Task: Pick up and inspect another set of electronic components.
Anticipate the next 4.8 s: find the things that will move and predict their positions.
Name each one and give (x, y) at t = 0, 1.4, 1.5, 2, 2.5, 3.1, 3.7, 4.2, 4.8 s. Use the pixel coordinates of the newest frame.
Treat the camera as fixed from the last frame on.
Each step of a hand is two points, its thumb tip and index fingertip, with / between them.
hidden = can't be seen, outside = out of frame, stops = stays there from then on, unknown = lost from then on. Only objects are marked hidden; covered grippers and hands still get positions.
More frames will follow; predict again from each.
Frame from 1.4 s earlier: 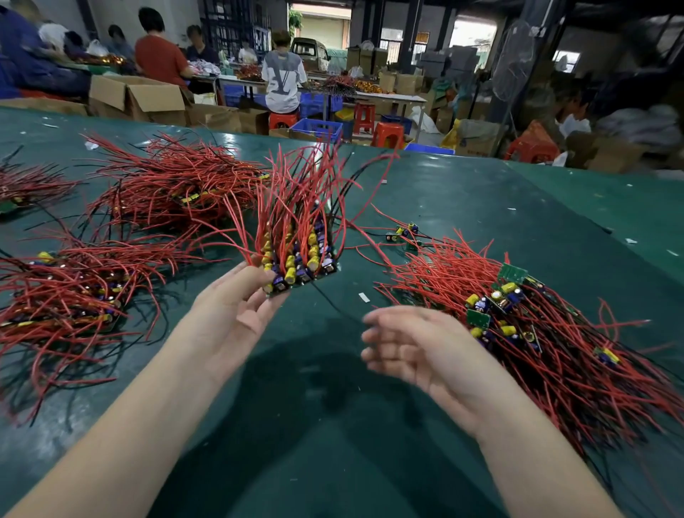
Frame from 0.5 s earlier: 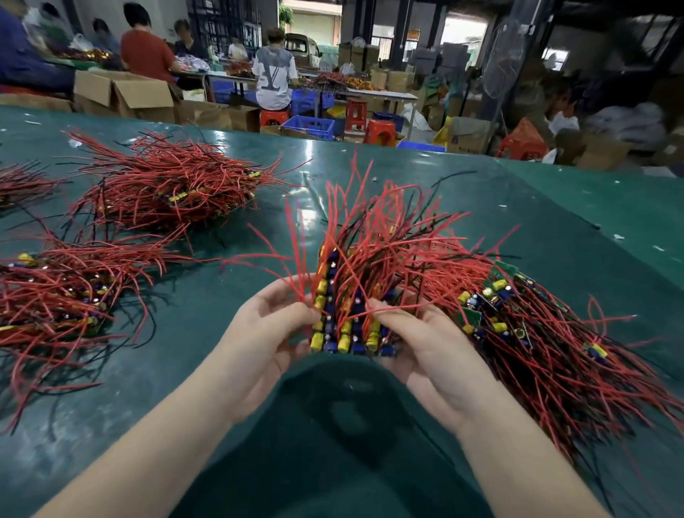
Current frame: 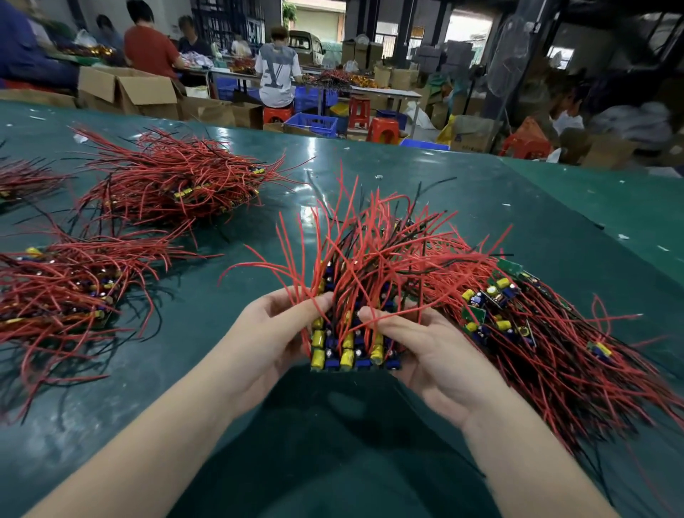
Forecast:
circuit board panel with red wires: (355, 318) (352, 329) (352, 328) (354, 326) (356, 327) (403, 304) (320, 328) (224, 287) (247, 274)
narrow circuit board strip with wires: hidden hidden hidden hidden hidden (309, 296) (195, 236) (155, 218) (188, 238)
left hand: (335, 306)/(342, 307) (326, 318)/(327, 315) (324, 316)/(326, 315) (322, 315)/(324, 317) (321, 317)/(324, 309) (301, 286)/(306, 283) (193, 224)/(198, 231) (175, 210)/(182, 215) (212, 227)/(212, 230)
right hand: (374, 331)/(365, 306) (370, 334)/(351, 326) (371, 334)/(354, 325) (373, 334)/(363, 327) (374, 335)/(365, 326) (411, 298)/(384, 296) (317, 336)/(313, 330) (216, 273)/(220, 273) (285, 250)/(307, 258)

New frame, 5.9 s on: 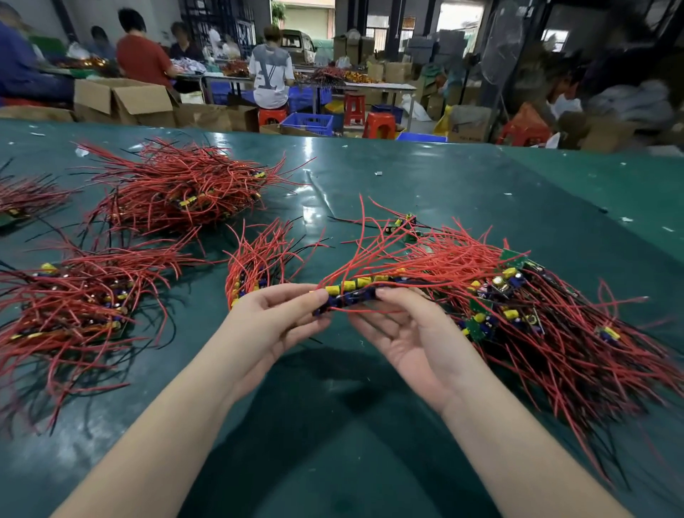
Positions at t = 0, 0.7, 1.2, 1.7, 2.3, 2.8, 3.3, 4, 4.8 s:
narrow circuit board strip with wires: (355, 292) (355, 290) (339, 314) (337, 326) stops
small wired circuit module: hidden (322, 299) (251, 261) (304, 283) (349, 313) (348, 301) (345, 302) (347, 294) (347, 302)
left hand: (321, 297)/(326, 292) (314, 293)/(326, 291) (244, 247)/(255, 254) (291, 271)/(305, 273) (338, 312)/(348, 302) (329, 299)/(335, 295) (328, 294)/(328, 293) (323, 292)/(326, 279) (333, 300)/(330, 287)
right hand: (376, 298)/(368, 283) (377, 287)/(359, 286) (346, 305)/(336, 309) (360, 321)/(367, 316) (352, 308)/(353, 307) (362, 299)/(362, 296) (358, 308)/(371, 299) (361, 296)/(382, 295) (348, 313)/(348, 297)

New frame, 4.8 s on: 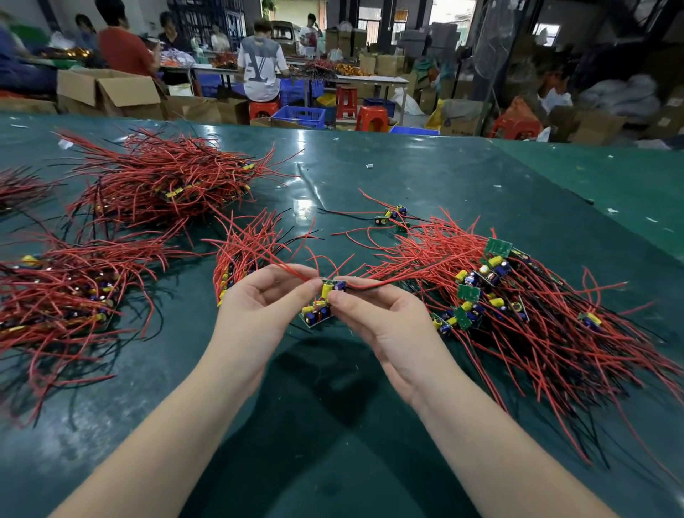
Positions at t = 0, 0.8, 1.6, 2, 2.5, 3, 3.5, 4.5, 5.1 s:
small wired circuit module: (332, 288) (332, 281) (326, 285) (330, 287) (339, 284) (339, 283) (343, 285) (364, 268) (344, 272)
left hand: (319, 286)/(317, 274) (301, 270)/(304, 252) (267, 250)/(274, 234) (249, 250)/(255, 233) (239, 252)/(246, 237) (232, 250)/(246, 239) (230, 243)/(245, 240) (225, 236)/(247, 238) (326, 280)/(340, 268)
right hand: (333, 299)/(334, 284) (334, 288)/(331, 279) (329, 294)/(322, 284) (333, 296)/(326, 286) (343, 293)/(337, 280) (344, 293)/(336, 278) (344, 292)/(342, 281) (368, 272)/(363, 266) (348, 281)/(344, 269)

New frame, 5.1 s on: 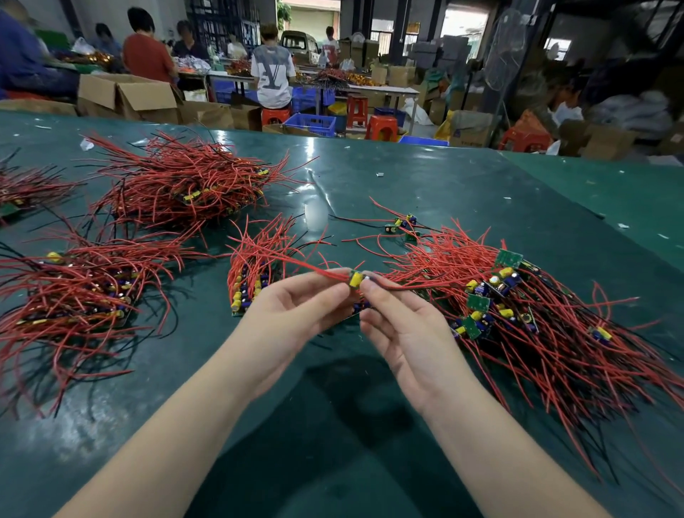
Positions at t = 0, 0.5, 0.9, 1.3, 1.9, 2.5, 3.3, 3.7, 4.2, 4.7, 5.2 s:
small wired circuit module: (359, 280) (345, 287) (348, 295) (351, 300) (341, 293) (327, 286) (324, 288) (324, 288) (320, 281) (319, 274) (341, 282)
left hand: (341, 288)/(354, 276) (332, 288)/(342, 281) (335, 290)/(348, 291) (341, 297)/(354, 297) (332, 288)/(344, 287) (319, 283)/(326, 283) (316, 283)/(324, 283) (315, 283)/(323, 283) (311, 277)/(320, 280) (309, 272)/(319, 277) (326, 275)/(340, 275)
right hand: (364, 289)/(359, 278) (362, 291)/(361, 279) (360, 295)/(365, 288) (355, 296)/(367, 276) (373, 286)/(370, 276) (386, 280)/(385, 275) (414, 273)/(406, 267) (418, 273)/(410, 257) (424, 263)/(411, 257) (429, 257)/(415, 251) (341, 300)/(329, 295)

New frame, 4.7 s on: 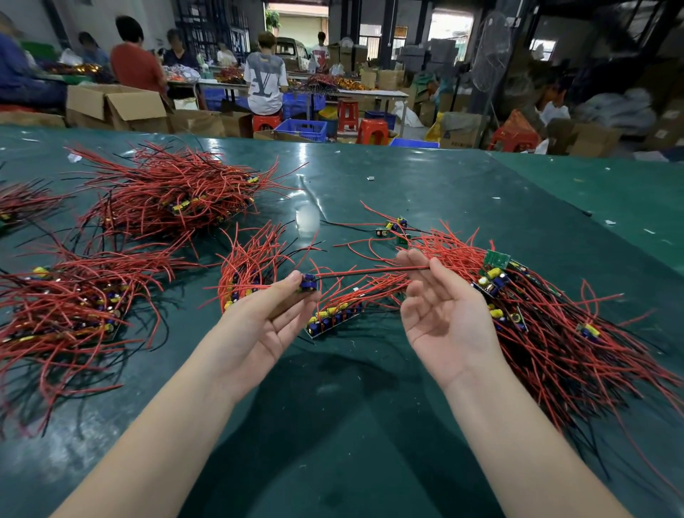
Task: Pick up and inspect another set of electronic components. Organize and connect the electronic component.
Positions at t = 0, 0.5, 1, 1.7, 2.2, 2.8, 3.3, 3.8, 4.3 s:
narrow circuit board strip with wires: (335, 316) (335, 316) (335, 316) (338, 313) (327, 307) (335, 283) (344, 284) (339, 291) (334, 302)
small wired circuit module: (308, 282) (328, 290) (457, 246) (486, 277) stops
left hand: (299, 279)/(309, 284) (315, 282)/(329, 281) (322, 286)/(342, 278) (315, 320)/(321, 308) (310, 312)/(303, 290) (310, 302)/(299, 262) (301, 293)/(306, 272) (303, 295)/(313, 279) (312, 305)/(317, 283)
right hand: (418, 260)/(404, 255) (331, 306)/(319, 302) (450, 249)/(438, 253) (464, 279)/(444, 270) (345, 298)/(323, 329) (364, 297)/(358, 295) (374, 291)/(364, 277) (369, 300)/(360, 283) (354, 305)/(344, 291)

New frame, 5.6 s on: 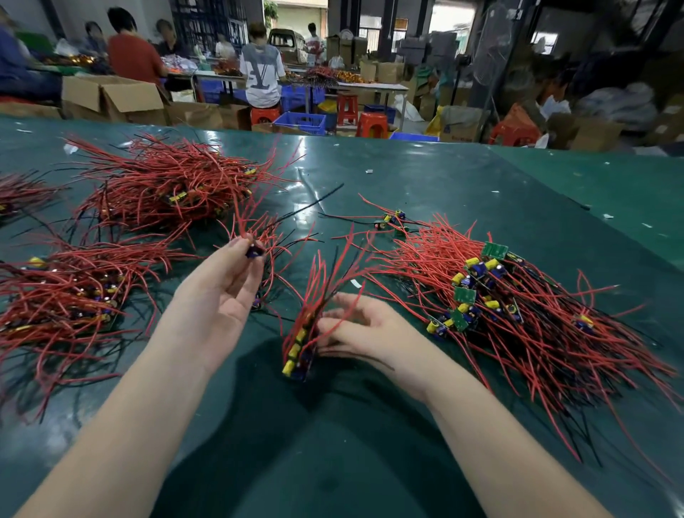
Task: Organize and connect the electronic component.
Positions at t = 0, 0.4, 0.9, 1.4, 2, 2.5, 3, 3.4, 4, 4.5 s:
small wired circuit module: (253, 250) (296, 268) (329, 295) (333, 288) (333, 278) (331, 281) (323, 291) (331, 297) (324, 301) (330, 297)
left hand: (245, 244)/(248, 240) (282, 265)/(296, 259) (322, 293)/(334, 288) (314, 282)/(323, 275) (309, 278)/(316, 262) (307, 280)/(310, 262) (297, 277)/(301, 275) (304, 277)/(308, 274) (301, 277)/(299, 255) (296, 272)/(306, 271)
right hand: (319, 328)/(318, 305) (358, 297)/(349, 274) (330, 298)/(335, 294) (356, 282)/(357, 281) (358, 278)/(362, 275) (344, 290)/(348, 280) (334, 297)/(338, 293) (321, 307)/(324, 285) (323, 306)/(321, 298) (333, 301)/(330, 296)

